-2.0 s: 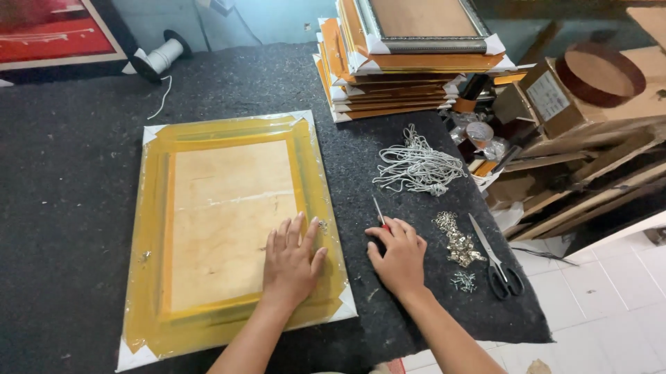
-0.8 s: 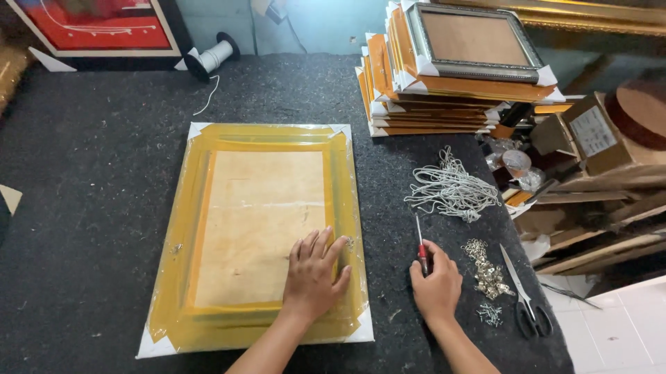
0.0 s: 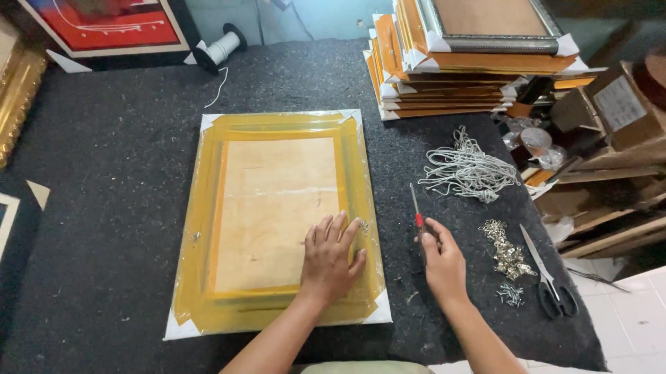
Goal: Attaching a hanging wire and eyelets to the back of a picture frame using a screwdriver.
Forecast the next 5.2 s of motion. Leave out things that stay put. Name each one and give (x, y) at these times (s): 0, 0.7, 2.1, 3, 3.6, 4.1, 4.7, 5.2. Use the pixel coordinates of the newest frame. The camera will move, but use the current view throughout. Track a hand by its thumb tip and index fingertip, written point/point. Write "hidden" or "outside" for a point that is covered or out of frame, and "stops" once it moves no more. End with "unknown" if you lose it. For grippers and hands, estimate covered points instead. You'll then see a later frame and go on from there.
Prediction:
screwdriver with clear handle and red collar: (420, 225) (407, 235) (393, 204) (383, 200) (386, 199) (379, 204) (389, 203) (386, 203)
right hand: (426, 237)/(426, 223) (427, 258)/(421, 233) (398, 187)/(411, 189) (376, 184)/(403, 186) (376, 181)/(407, 191) (388, 203)/(390, 210) (383, 181)/(409, 184) (406, 200)/(399, 203)

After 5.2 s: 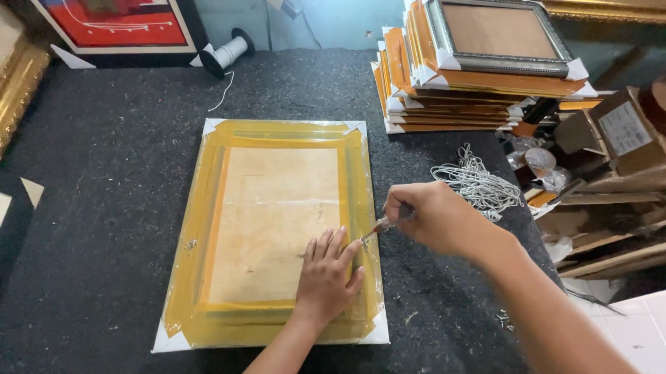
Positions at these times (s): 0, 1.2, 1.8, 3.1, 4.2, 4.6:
right hand: (405, 221)/(398, 225) (401, 234)/(380, 184) (401, 222)/(392, 220) (406, 233)/(379, 187) (422, 227)/(373, 203) (396, 204)/(404, 207)

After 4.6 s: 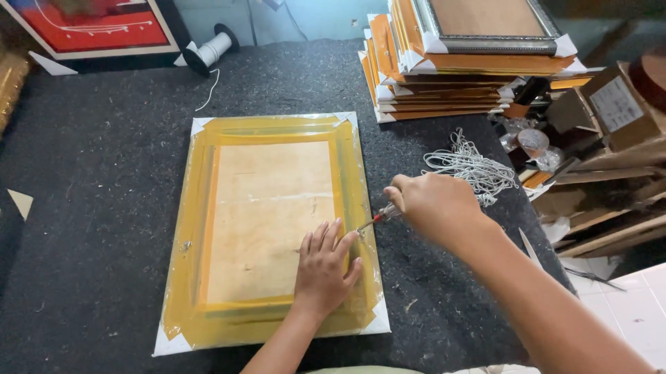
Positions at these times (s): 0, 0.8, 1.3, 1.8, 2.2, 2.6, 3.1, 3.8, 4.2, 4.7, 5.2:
right hand: (388, 192)/(398, 194) (386, 220)/(374, 170) (391, 214)/(394, 185) (408, 209)/(376, 216) (368, 185)/(401, 189) (387, 211)/(393, 187) (419, 210)/(394, 220) (384, 204)/(386, 191) (406, 212)/(393, 219) (365, 206)/(382, 183) (388, 223)/(388, 200)

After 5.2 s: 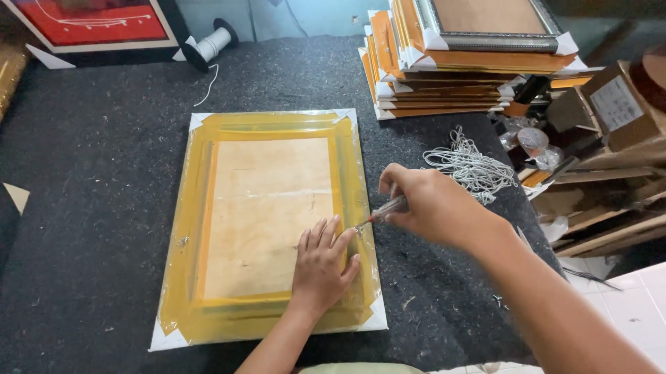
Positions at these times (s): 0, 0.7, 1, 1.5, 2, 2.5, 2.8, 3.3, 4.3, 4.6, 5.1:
right hand: (388, 220)/(388, 197) (367, 191)/(393, 173) (378, 198)/(382, 174) (410, 201)/(363, 200) (381, 187)/(390, 189) (415, 203)/(383, 206) (400, 217)/(355, 196) (385, 192)/(392, 189) (397, 175)/(411, 181) (392, 202)/(387, 175) (399, 205)/(369, 207)

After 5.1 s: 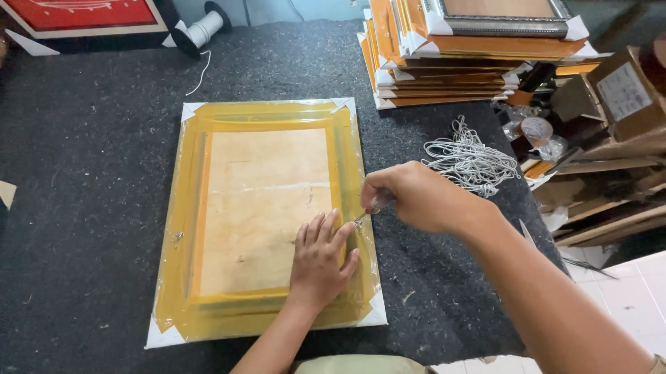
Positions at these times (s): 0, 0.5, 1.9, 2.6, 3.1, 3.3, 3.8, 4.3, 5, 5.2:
screwdriver with clear handle and red collar: (376, 206) (378, 210) (386, 209) (379, 206) (382, 212) (381, 215) (378, 208) (372, 209) (410, 229) (401, 223)
left hand: (355, 252)/(353, 228) (355, 253)/(352, 229) (354, 252)/(352, 229) (355, 252)/(352, 228) (354, 253)/(352, 228) (354, 253)/(351, 229) (354, 253)/(351, 228) (360, 239)/(347, 219) (354, 226)/(349, 224) (355, 228)/(350, 224)
right hand: (402, 201)/(371, 204) (382, 183)/(392, 185) (392, 203)/(390, 182) (383, 219)/(363, 162) (400, 210)/(391, 185) (412, 211)/(396, 216) (373, 198)/(391, 169) (402, 210)/(393, 199) (411, 244)/(415, 235) (403, 233)/(406, 211)

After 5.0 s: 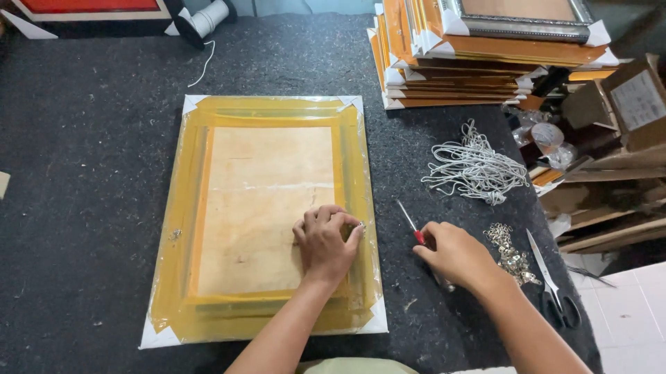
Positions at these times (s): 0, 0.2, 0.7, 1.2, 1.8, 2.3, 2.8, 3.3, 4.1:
right hand: (418, 250)/(421, 241) (410, 238)/(413, 216) (374, 233)/(375, 225) (370, 237)/(369, 230) (370, 237)/(369, 232) (370, 237)/(368, 232) (370, 238)/(368, 232) (371, 238)/(370, 229) (368, 231)/(369, 227)

